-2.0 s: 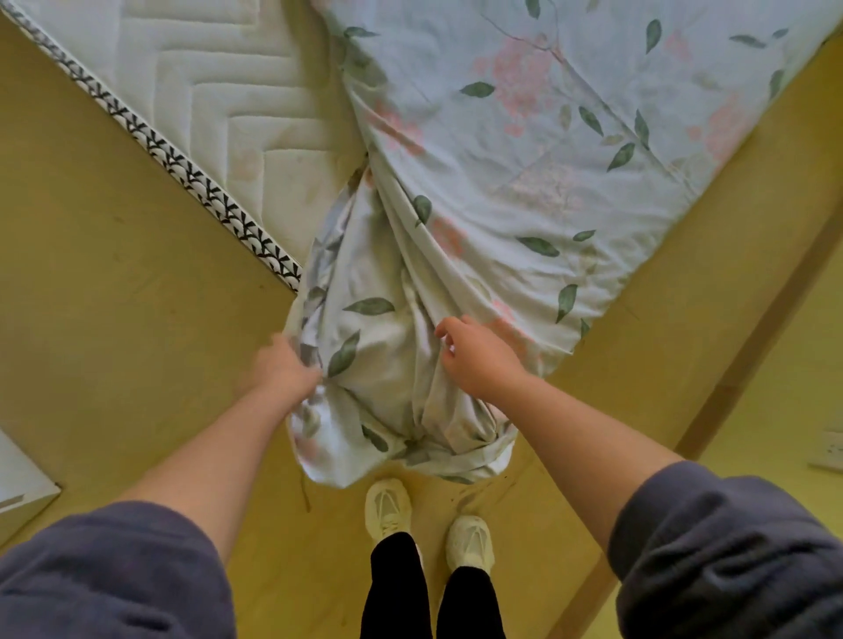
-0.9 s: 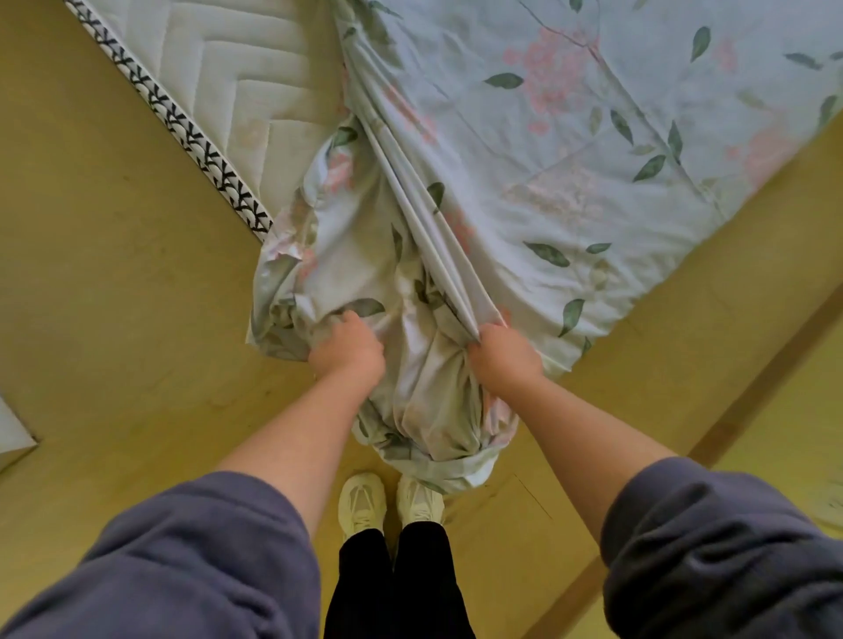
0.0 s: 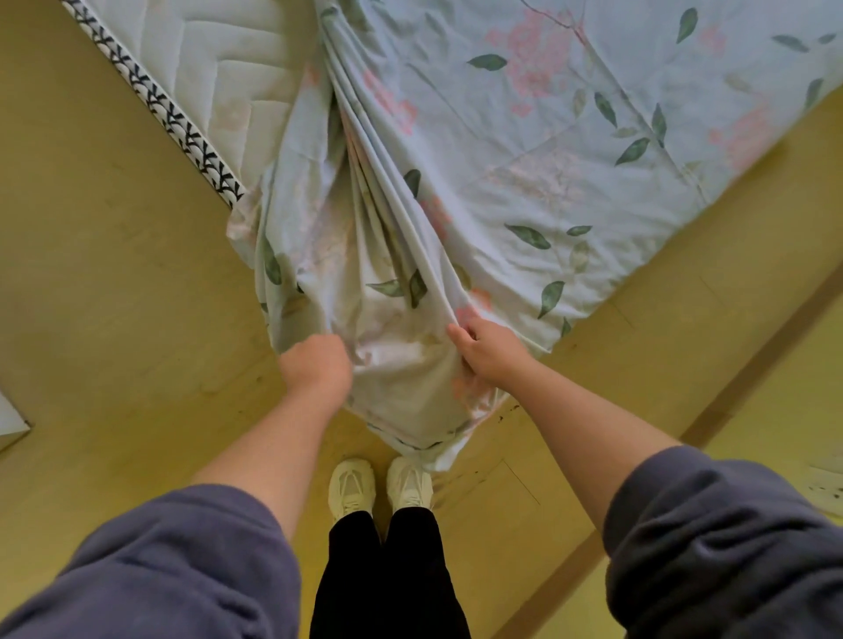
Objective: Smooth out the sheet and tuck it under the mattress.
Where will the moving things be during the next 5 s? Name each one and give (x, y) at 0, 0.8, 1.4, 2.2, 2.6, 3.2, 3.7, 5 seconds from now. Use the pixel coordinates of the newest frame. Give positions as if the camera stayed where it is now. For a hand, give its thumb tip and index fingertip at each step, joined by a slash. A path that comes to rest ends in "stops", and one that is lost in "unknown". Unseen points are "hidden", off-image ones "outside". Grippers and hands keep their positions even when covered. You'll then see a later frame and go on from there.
pale blue floral bed sheet: (527, 171) (479, 103) outside outside outside outside outside outside
left hand: (321, 360)/(327, 371) (269, 206)/(258, 209) (143, 154)/(91, 135) (142, 78)/(147, 87) (80, 82)/(74, 80) outside outside outside
right hand: (447, 322)/(455, 334) (299, 178)/(316, 178) (234, 76)/(221, 90) (250, 129)/(257, 169) (173, 74)/(196, 86) (178, 88)/(203, 86) outside outside

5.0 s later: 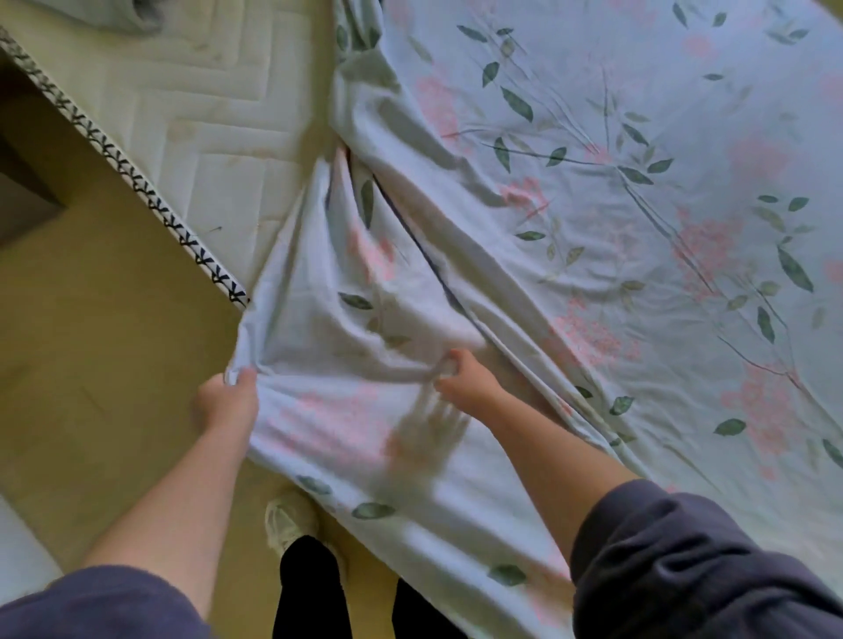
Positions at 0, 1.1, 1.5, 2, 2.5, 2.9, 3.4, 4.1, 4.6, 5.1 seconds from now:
pale blue floral bed sheet: (606, 264) (527, 182) (517, 164) (433, 158) (398, 158) (377, 91) (545, 163) stops
pale blue floral pillow: (99, 11) (99, 11) (99, 11) (99, 11) (99, 11) (99, 11) (99, 11) outside outside outside
left hand: (252, 371)/(252, 385) (336, 236)/(348, 251) (354, 227)/(356, 239) (131, 244)/(149, 252) (126, 270)/(126, 287) (150, 194)/(152, 196) (85, 3)/(98, 21) outside outside outside
right hand: (438, 380)/(447, 353) (381, 247)/(384, 230) (373, 236)/(381, 220) (283, 234)/(298, 222) (256, 226)/(273, 214) (232, 182)/(251, 174) (186, 22)/(207, 22) outside outside outside

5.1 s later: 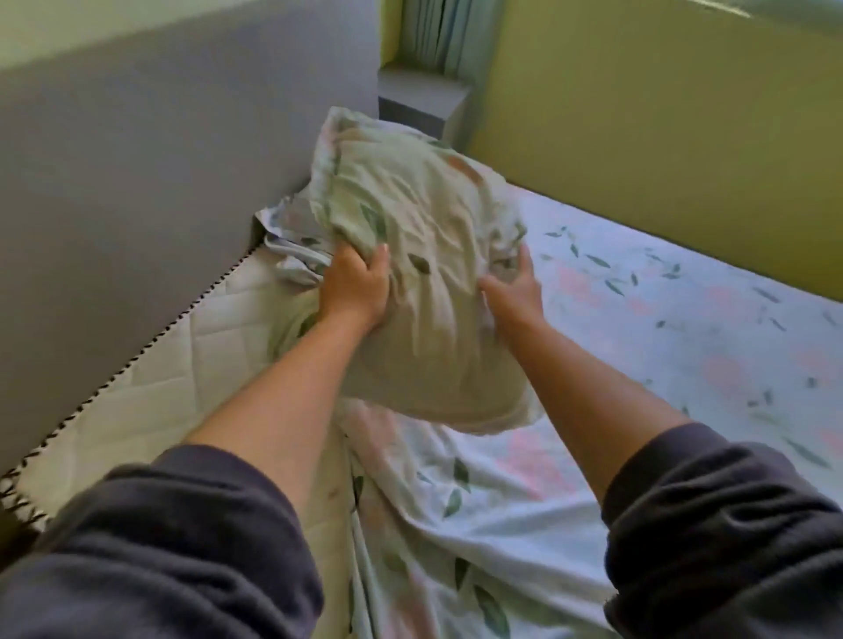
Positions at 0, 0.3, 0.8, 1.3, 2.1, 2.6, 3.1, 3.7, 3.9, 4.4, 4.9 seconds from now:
pale blue floral bed sheet: (645, 356) (645, 356) (574, 485) (485, 491) (368, 447) (322, 407) (302, 383) (252, 370) (210, 375) (214, 378) (27, 371)
pale blue floral pillow: (415, 283) (572, 331) stops
left hand: (379, 243)/(361, 248) (496, 406)/(473, 380) (378, 468)/(378, 465) (344, 480)/(341, 490) (276, 473)/(265, 471) (219, 519)/(214, 521) (271, 438)/(275, 438) (121, 467)/(127, 474) (50, 531)/(33, 534) (152, 403)/(155, 388) (32, 425)/(8, 452)
right hand: (481, 275)/(520, 242) (562, 386)/(585, 359) (461, 480)/(465, 465) (407, 490)/(405, 482) (309, 479)/(309, 471) (280, 448)/(279, 445) (275, 393)/(279, 394) (271, 385)/(268, 396) (232, 405)/(242, 403) (228, 421)/(222, 392) (139, 398)/(143, 370)

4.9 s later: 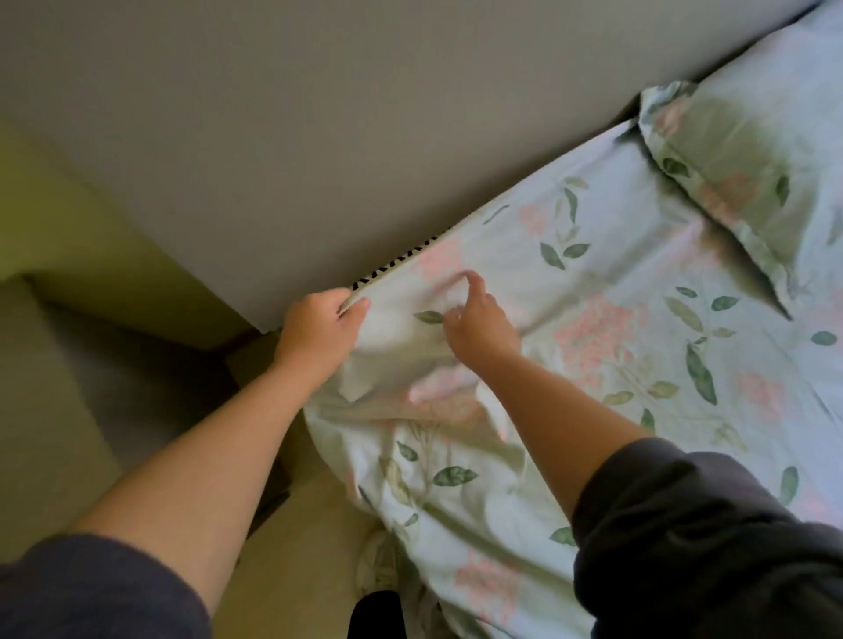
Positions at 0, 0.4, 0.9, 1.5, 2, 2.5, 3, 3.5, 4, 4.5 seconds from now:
pale blue floral bed sheet: (619, 356) (564, 350) (526, 330) (496, 348) (578, 409) outside outside outside (686, 627) (558, 395)
left hand: (361, 298)/(338, 327) (201, 334)/(179, 359) (95, 335)/(76, 372) (284, 373)/(274, 352) (378, 445)/(373, 396) outside outside outside (429, 631)/(418, 617) (295, 373)/(278, 350)
right hand: (458, 312)/(466, 272) (387, 298)/(363, 227) (338, 293)/(329, 265) (345, 364)/(345, 329) (446, 459)/(434, 419) outside outside outside outside (375, 375)/(369, 372)

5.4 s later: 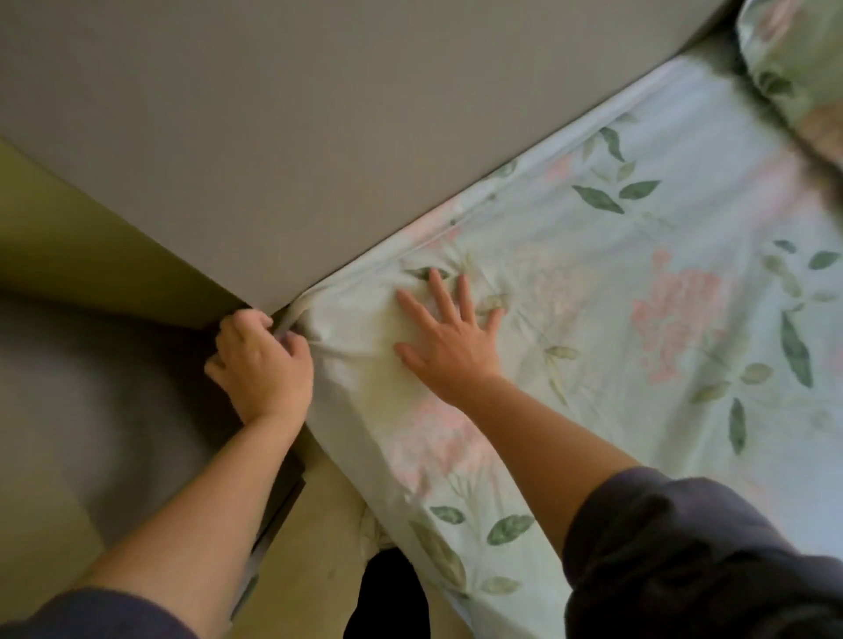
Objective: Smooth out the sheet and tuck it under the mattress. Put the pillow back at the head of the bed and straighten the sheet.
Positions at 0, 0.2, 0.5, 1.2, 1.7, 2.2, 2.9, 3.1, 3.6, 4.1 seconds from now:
pale blue floral bed sheet: (645, 329) (713, 379) (802, 490) outside outside stops
pale blue floral pillow: outside outside outside outside outside outside outside outside (632, 246) (640, 228)
left hand: (286, 334)/(269, 323) (452, 357)/(440, 317) (658, 516)/(681, 441) outside outside outside outside outside (563, 276)/(569, 185) (635, 395)/(645, 321)
right hand: (397, 341)/(402, 287) (517, 373)/(538, 323) (683, 520)/(712, 480) outside outside outside outside outside (690, 321)/(709, 313) (704, 509)/(707, 468)

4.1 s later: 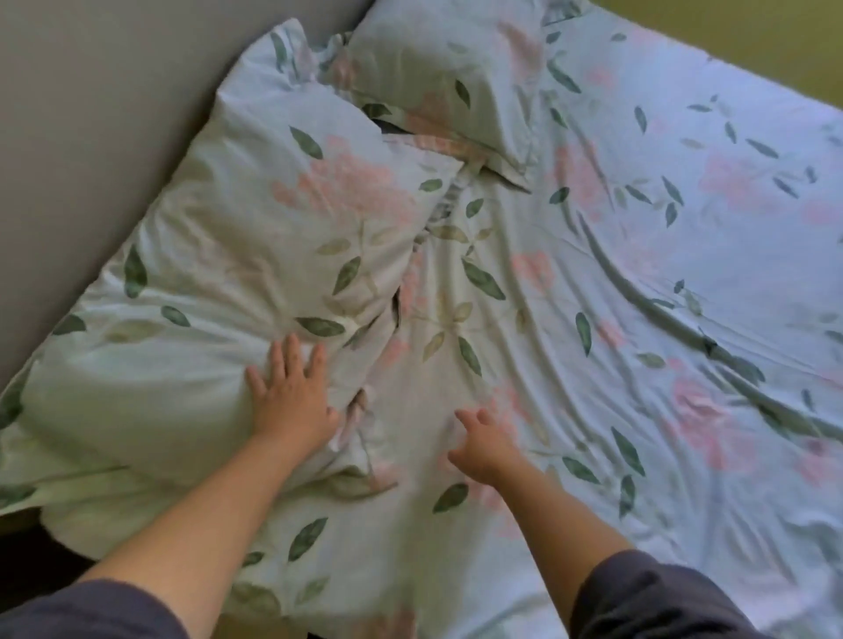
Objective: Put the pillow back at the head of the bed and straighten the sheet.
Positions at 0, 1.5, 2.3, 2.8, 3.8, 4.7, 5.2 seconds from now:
pale blue floral bed sheet: (632, 343) outside outside outside outside outside outside
pale blue floral pillow: (237, 290) hidden hidden hidden hidden outside outside
left hand: (338, 394)/(318, 337) outside outside outside outside unknown
right hand: (451, 442)/(456, 407) outside outside outside outside unknown

